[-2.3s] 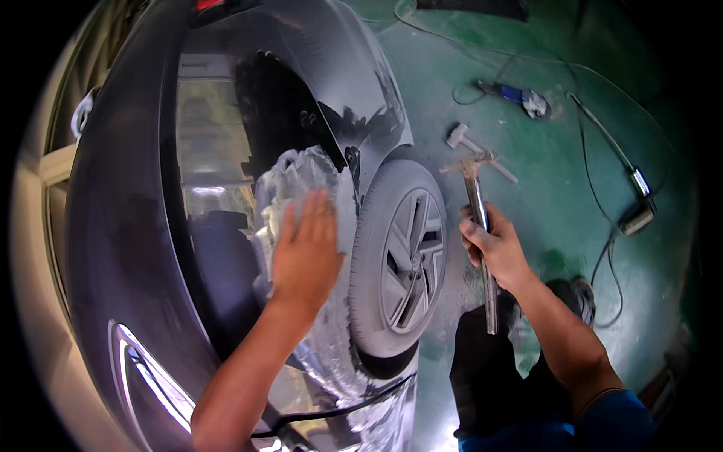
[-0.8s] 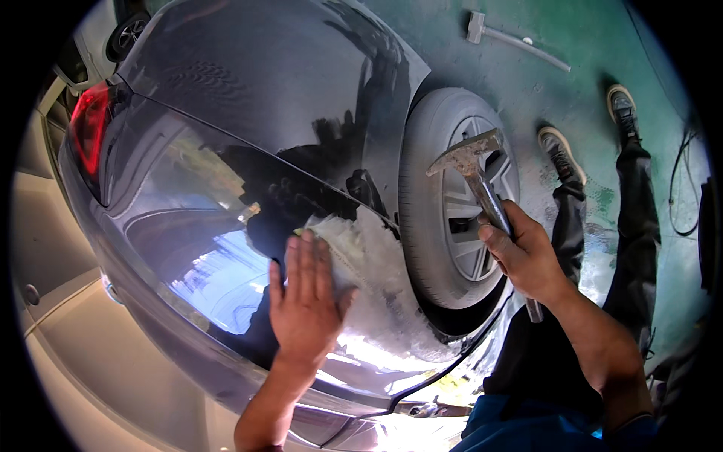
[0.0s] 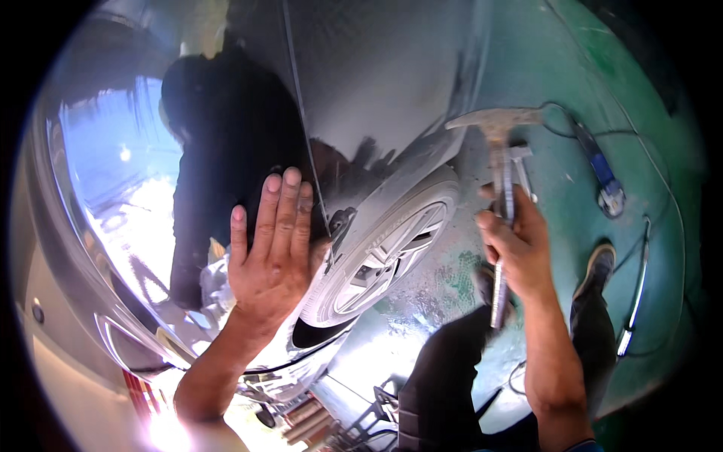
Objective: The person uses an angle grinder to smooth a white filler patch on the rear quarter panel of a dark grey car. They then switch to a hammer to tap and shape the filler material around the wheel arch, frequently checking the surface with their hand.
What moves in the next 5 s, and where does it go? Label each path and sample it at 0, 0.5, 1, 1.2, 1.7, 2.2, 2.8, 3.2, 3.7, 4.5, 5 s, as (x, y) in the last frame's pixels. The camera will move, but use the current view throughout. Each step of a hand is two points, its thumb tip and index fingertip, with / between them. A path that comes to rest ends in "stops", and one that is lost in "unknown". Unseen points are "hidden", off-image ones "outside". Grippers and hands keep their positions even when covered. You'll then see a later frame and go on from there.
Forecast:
chisel-peen hammer with metal handle: (500, 169) (511, 132) (533, 145) (539, 144) (485, 179) (470, 198) (528, 149) (473, 178) (366, 196) (359, 210) (364, 210)
left hand: (331, 240)/(301, 188) (348, 245)/(289, 245) (358, 200)/(290, 208) (358, 205)/(294, 208) (365, 210)/(307, 208) (325, 146)/(229, 139) unknown
right hand: (481, 217)/(482, 196) (531, 154)/(475, 135) (544, 160)/(502, 139) (553, 159)/(506, 137) (501, 200)/(465, 187) (485, 220)/(454, 215) (544, 163)/(497, 168) (484, 200)/(448, 189) (379, 225)/(384, 212) (358, 239)/(370, 210) (354, 238)/(372, 208)

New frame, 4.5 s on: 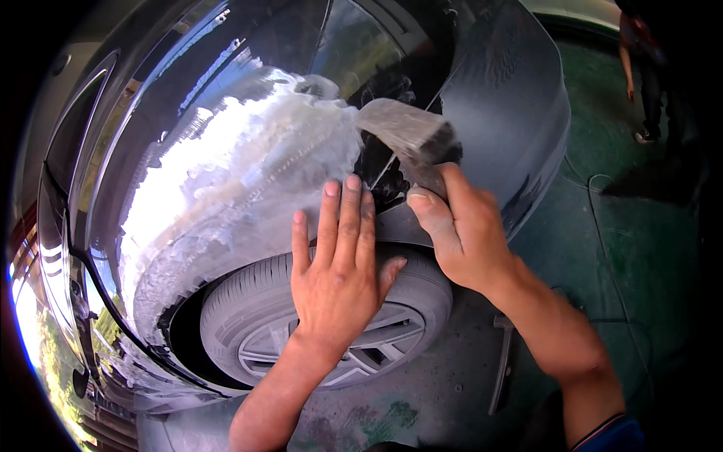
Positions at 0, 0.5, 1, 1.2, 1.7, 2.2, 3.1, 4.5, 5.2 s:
chisel-peen hammer with metal handle: (425, 172) (427, 179) (411, 170) (462, 146) (527, 161) (495, 190) (425, 188) (429, 196) (457, 188)
right hand: (404, 197)/(424, 194) (398, 196)/(425, 194) (397, 192)/(422, 189) (451, 175)/(448, 187) (521, 180)/(498, 204) (488, 215)/(477, 229) (410, 211)/(427, 200) (415, 211)/(429, 211) (461, 210)/(445, 214)

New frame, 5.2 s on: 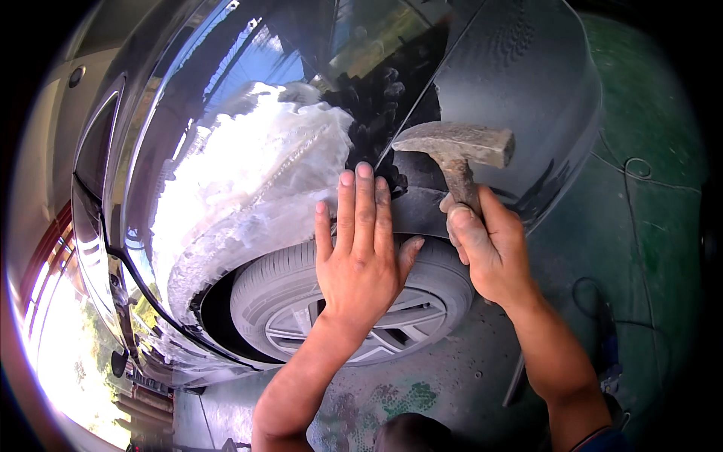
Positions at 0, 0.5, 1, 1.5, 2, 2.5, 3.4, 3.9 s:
chisel-peen hammer with metal handle: (460, 183) (467, 181) (425, 197) (437, 205) (419, 207) (502, 178) (397, 230) (357, 260)
left hand: (414, 240)/(376, 179) (395, 234)/(376, 166) unknown
right hand: (461, 207)/(448, 209) (457, 205)/(446, 212) (416, 222)/(430, 214) (407, 227)/(425, 213) (395, 228)/(407, 210) (485, 201)/(480, 213) (413, 254)/(421, 228) (375, 257)/(393, 231)

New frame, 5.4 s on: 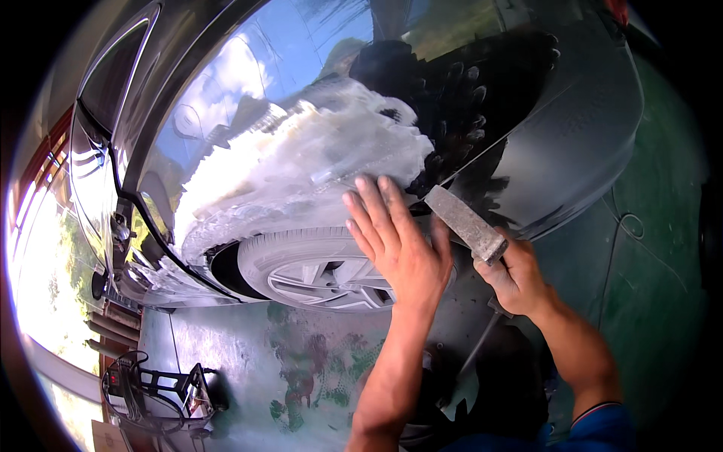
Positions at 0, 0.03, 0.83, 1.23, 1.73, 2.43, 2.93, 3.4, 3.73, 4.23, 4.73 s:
chisel-peen hammer with metal handle: (480, 240) (481, 239) (397, 243) (384, 238) (387, 238) (361, 253) (366, 234) (366, 231) (382, 214) (387, 218) (435, 228)
left hand: (434, 216)/(380, 181) (439, 213)/(385, 175) (423, 225)/(363, 199) (415, 225)/(364, 198) (418, 225)/(365, 197) (413, 223)/(368, 197) (413, 223)/(366, 198) (410, 222)/(363, 199) (417, 225)/(364, 204) (420, 225)/(364, 203) (422, 221)/(360, 198)
right hand: (470, 263)/(476, 250) (471, 263)/(476, 249) (413, 258)/(425, 229) (398, 260)/(423, 237) (400, 256)/(422, 236) (381, 264)/(406, 242) (385, 252)/(408, 230) (383, 251)/(408, 232) (394, 253)/(419, 235) (401, 252)/(426, 232) (441, 245)/(461, 231)

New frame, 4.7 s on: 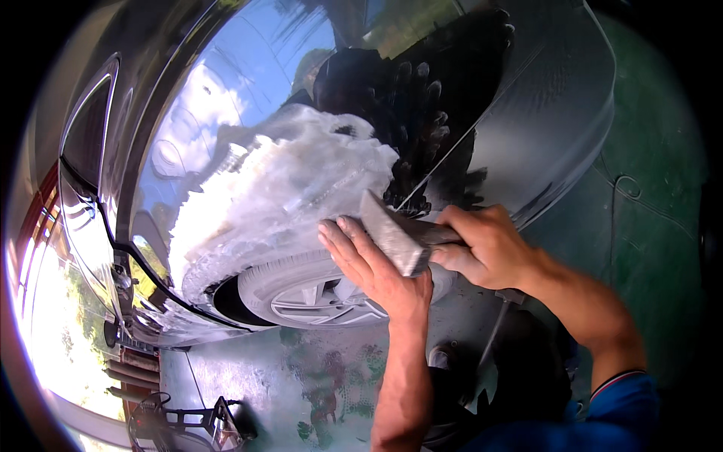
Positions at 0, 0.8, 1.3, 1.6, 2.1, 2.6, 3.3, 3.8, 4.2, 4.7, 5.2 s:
chisel-peen hammer with metal handle: (420, 233) (463, 211) (480, 193) (445, 192) (396, 183) (425, 192) (325, 274) (315, 258) (323, 262) (326, 259) (351, 235)
left hand: (407, 227)/(340, 215) (450, 227)/(414, 196) (379, 197)/(314, 179) (411, 201)/(347, 184) (409, 207)/(358, 185) (365, 210)/(297, 202) (392, 225)/(345, 209) (390, 233)/(346, 212) (392, 231)/(343, 214) (390, 228)/(343, 214) (399, 231)/(343, 214)
right hand: (428, 249)/(447, 230) (453, 235)/(459, 219) (472, 221)/(469, 215) (443, 220)/(442, 210) (377, 214)/(394, 192) (422, 222)/(418, 203) (347, 286)/(351, 234) (344, 277)/(351, 230) (350, 280)/(358, 235) (347, 275)/(366, 239) (370, 261)/(392, 238)

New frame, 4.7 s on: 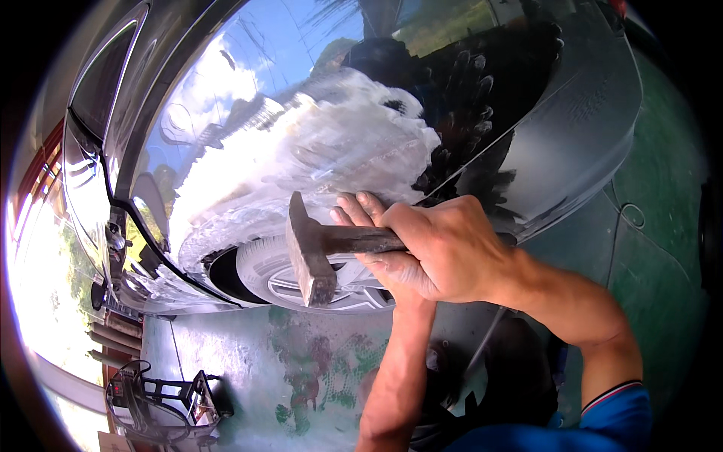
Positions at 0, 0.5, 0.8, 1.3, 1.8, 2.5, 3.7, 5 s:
chisel-peen hammer with metal handle: (348, 238) (376, 217) (380, 233) (364, 228) (377, 235) (501, 228) (403, 213) (505, 217)
left hand: (410, 217)/(366, 195) (419, 220)/(367, 195) (418, 218)/(368, 194) (422, 217)/(370, 193) (423, 218)/(367, 198) (417, 199)/(375, 155) (442, 233)/(415, 193) (412, 244)/(419, 189)
right hand: (369, 257)/(391, 222) (393, 246)/(417, 225) (398, 255)/(423, 236) (386, 257)/(419, 233) (398, 251)/(421, 230) (485, 255)/(493, 247) (416, 238)/(440, 225) (491, 237)/(487, 238)

